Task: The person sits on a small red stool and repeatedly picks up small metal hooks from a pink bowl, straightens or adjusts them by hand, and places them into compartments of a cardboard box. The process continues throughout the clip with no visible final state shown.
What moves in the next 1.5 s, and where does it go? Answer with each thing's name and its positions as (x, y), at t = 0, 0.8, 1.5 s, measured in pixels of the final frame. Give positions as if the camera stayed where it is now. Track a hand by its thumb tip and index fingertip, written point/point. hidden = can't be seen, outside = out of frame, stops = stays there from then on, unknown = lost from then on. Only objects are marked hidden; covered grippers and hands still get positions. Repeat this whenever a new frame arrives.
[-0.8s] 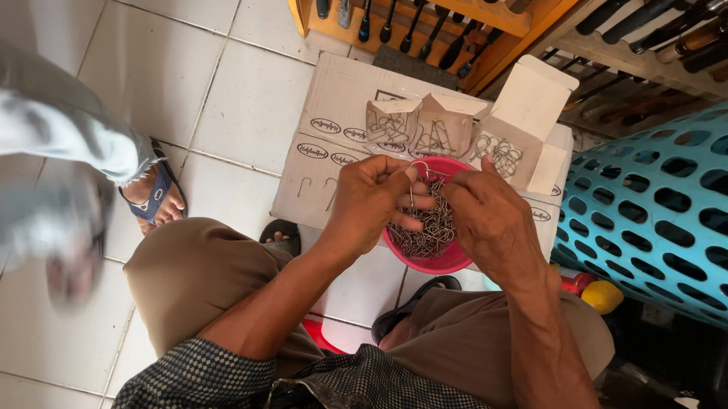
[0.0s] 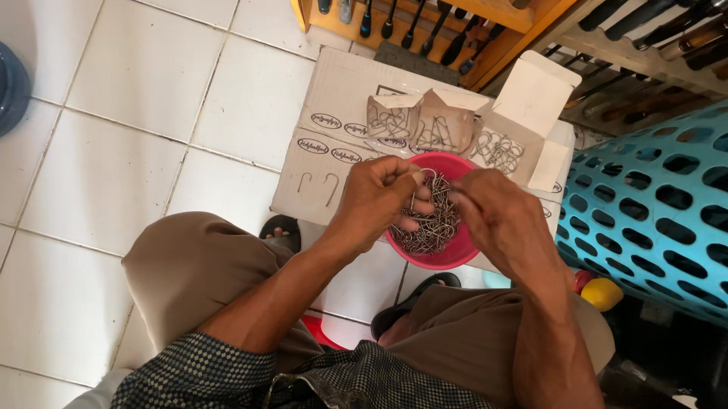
small metal hook: (417, 185) (421, 210) (414, 211)
left hand: (418, 175)/(425, 178) (427, 176)/(444, 198) (418, 163)/(435, 184)
right hand: (452, 194)/(448, 194) (446, 199)/(438, 187) (431, 201)/(426, 196)

